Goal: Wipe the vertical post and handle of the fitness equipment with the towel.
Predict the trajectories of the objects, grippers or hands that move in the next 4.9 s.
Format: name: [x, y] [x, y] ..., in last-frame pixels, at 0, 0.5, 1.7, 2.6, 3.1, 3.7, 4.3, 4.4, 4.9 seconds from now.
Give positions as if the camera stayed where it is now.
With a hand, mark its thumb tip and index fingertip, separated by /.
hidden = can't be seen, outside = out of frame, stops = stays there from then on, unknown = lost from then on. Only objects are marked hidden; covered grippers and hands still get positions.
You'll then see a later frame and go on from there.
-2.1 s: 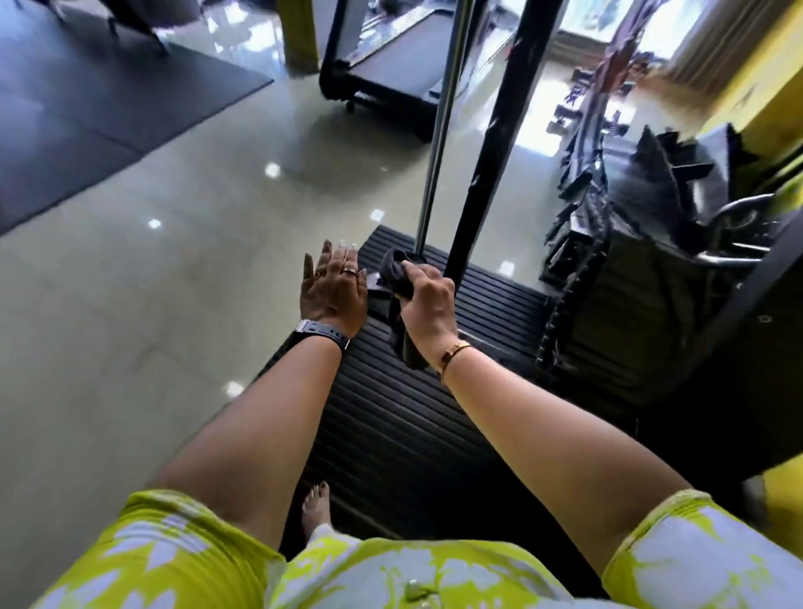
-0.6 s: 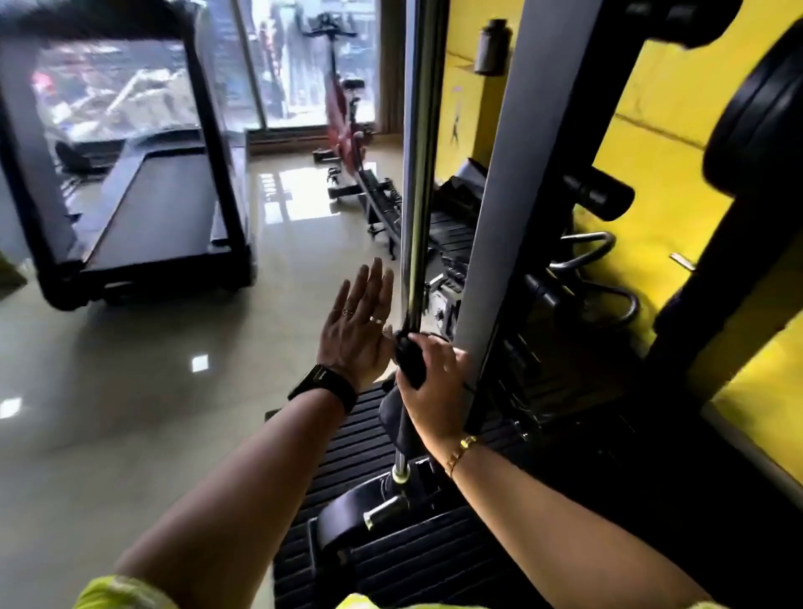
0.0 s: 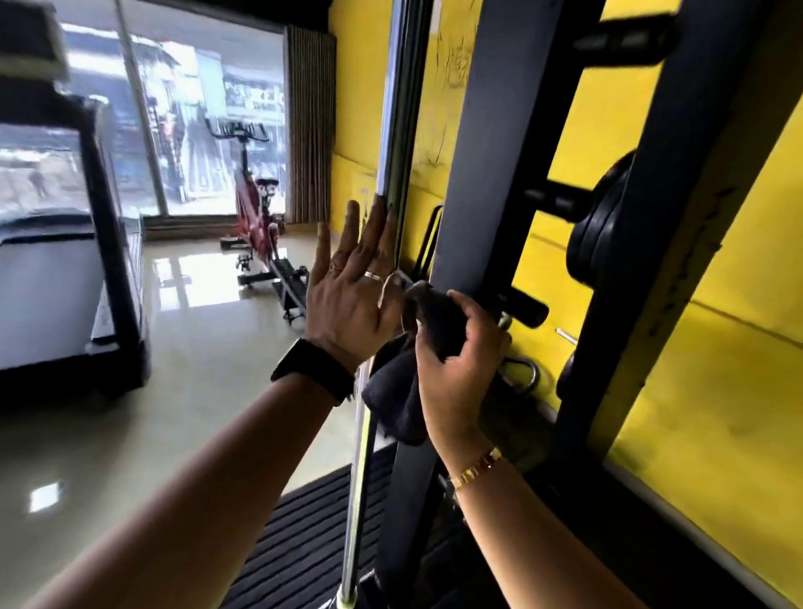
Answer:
dark grey and green towel: [414, 362] [542, 81] outside outside outside outside outside outside [520, 114]
left hand: [396, 262]/[385, 208] outside outside outside outside outside outside outside [436, 27]/outside
right hand: [422, 324]/[449, 294] [543, 8]/outside outside outside outside [507, 8]/outside [495, 66]/outside [483, 72]/[486, 2] [488, 159]/[485, 97]

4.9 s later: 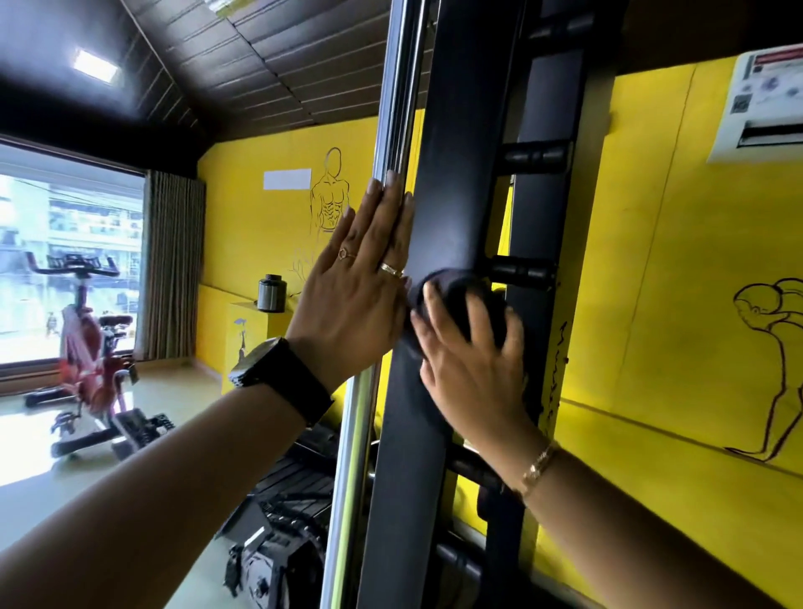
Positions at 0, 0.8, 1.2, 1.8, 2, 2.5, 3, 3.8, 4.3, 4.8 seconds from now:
dark grey and green towel: [457, 314] [434, 363] [399, 483] [386, 514] [391, 524] [368, 569] [381, 529] outside [356, 608] outside
left hand: [399, 267]/[398, 193] [391, 351]/[378, 291] [383, 391]/[371, 334] [372, 426]/[364, 373] [373, 439]/[363, 385] [374, 463]/[360, 413] [360, 510]/[360, 470] outside/[353, 589] outside/[347, 601] outside
right hand: [434, 347]/[427, 301] [402, 396]/[395, 359] [387, 542]/[372, 513] [368, 573]/[360, 549] [383, 574]/[365, 540] outside/[340, 597] [354, 588]/[339, 546] outside outside outside

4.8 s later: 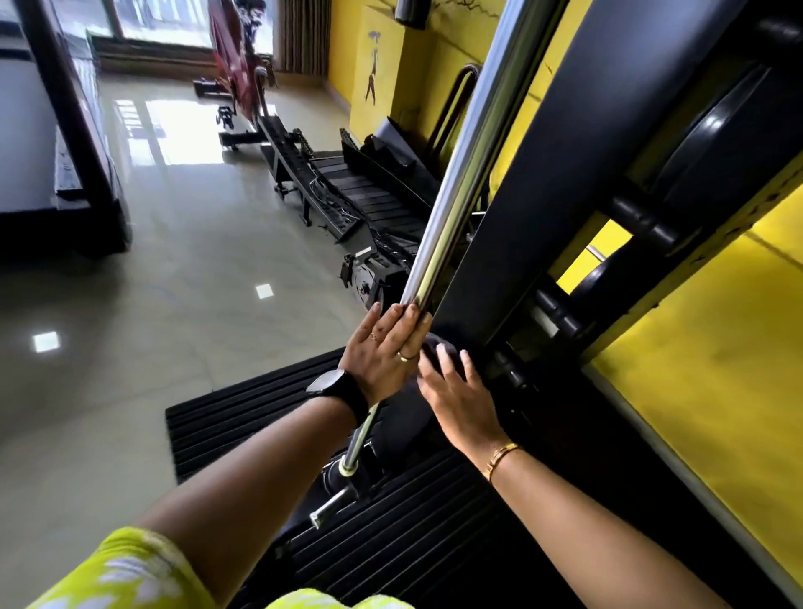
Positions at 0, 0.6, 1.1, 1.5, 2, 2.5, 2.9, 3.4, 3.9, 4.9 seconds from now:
dark grey and green towel: [442, 354] [408, 391] [407, 374] [400, 408] [386, 450] [377, 436] [379, 426] [421, 363] [497, 241] [439, 347]
left hand: [421, 341]/[427, 310] [418, 334]/[423, 302] [397, 361]/[403, 341] [387, 382]/[391, 367] [370, 414]/[370, 400] [362, 427]/[360, 420] [365, 435]/[360, 418] [397, 380]/[404, 350] [489, 134]/[489, 22] [364, 353]/[348, 306]
right hand: [437, 386]/[423, 368] [441, 428]/[426, 404] [404, 405]/[389, 380] [405, 425]/[393, 409] [398, 465]/[386, 449] [377, 453]/[366, 436] [381, 445]/[374, 431] [415, 391]/[402, 372] [513, 271]/[502, 255] [455, 397]/[451, 392]

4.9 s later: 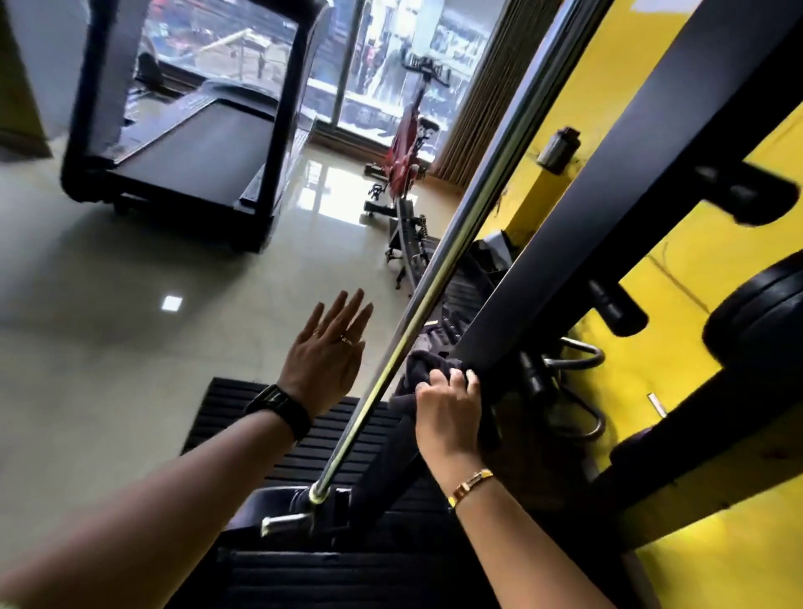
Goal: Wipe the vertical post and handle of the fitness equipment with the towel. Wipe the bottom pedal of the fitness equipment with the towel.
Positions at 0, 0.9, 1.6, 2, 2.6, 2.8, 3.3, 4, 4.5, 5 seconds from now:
dark grey and green towel: [429, 379] [214, 395] [140, 263] [189, 232] [331, 198] [368, 201] [444, 218] [512, 266] [556, 260] [584, 172]
left hand: [360, 339]/[367, 300] [160, 337]/[167, 321] [111, 219]/[130, 214] [167, 194]/[179, 193] [330, 172]/[336, 177] [370, 179]/[378, 185] [447, 215]/[459, 224] [526, 265]/[539, 280] [590, 290]/[609, 313] [643, 224]/[671, 224]
right hand: [425, 431]/[421, 423] [234, 368]/[237, 343] [157, 248]/[165, 229] [205, 219]/[211, 206] [339, 196]/[346, 188] [379, 198]/[386, 193] [456, 214]/[466, 214] [530, 265]/[540, 268] [571, 255]/[590, 251] [597, 139]/[593, 109]

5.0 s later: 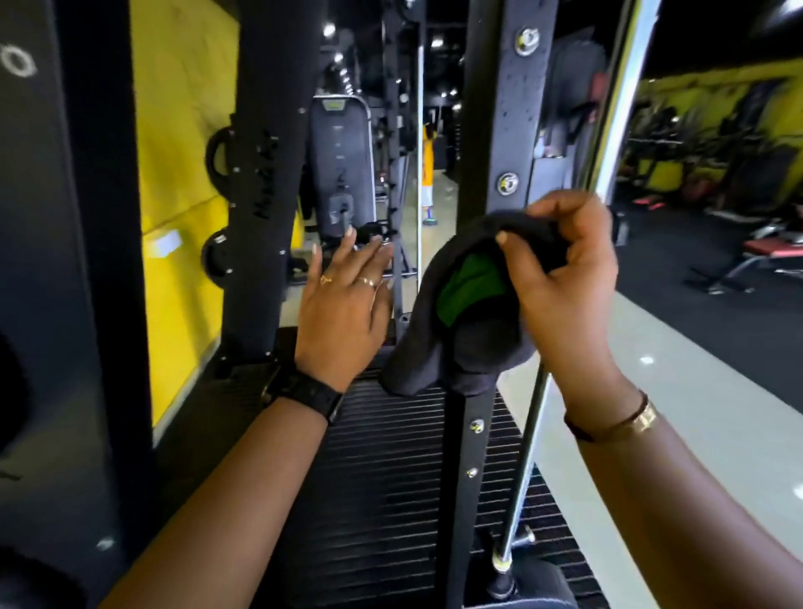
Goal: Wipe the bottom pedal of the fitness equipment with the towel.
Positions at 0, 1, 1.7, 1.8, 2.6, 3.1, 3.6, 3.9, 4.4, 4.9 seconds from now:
dark grey and green towel: [470, 301] outside outside outside outside outside [513, 38] outside [509, 136] [513, 95]
left hand: [385, 279]/[388, 247] outside outside outside outside outside outside outside outside outside
right hand: [505, 236]/[541, 214] outside outside outside outside outside [465, 98]/outside outside [468, 168]/[523, 74] [470, 126]/[533, 29]

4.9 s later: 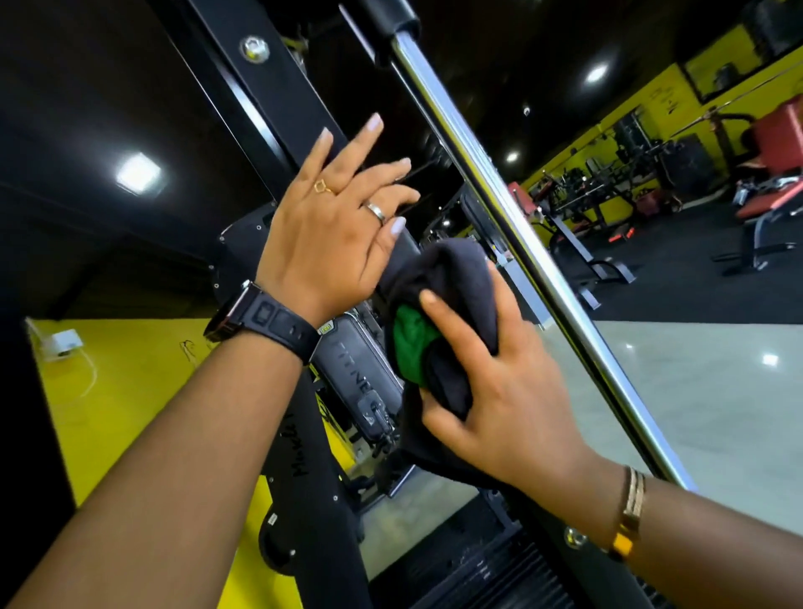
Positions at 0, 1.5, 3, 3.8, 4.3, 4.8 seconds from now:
dark grey and green towel: [442, 349] [528, 464] [570, 553] [588, 576] outside outside
left hand: [397, 209]/[405, 195] [468, 324]/[483, 277] [523, 392]/[522, 338] [522, 401]/[535, 357] [535, 429]/[547, 375] [573, 478]/[574, 417]
right hand: [420, 397]/[420, 295] [502, 508]/[510, 416] [550, 584]/[548, 501] [547, 572]/[533, 516] outside/[586, 590] outside/[612, 607]

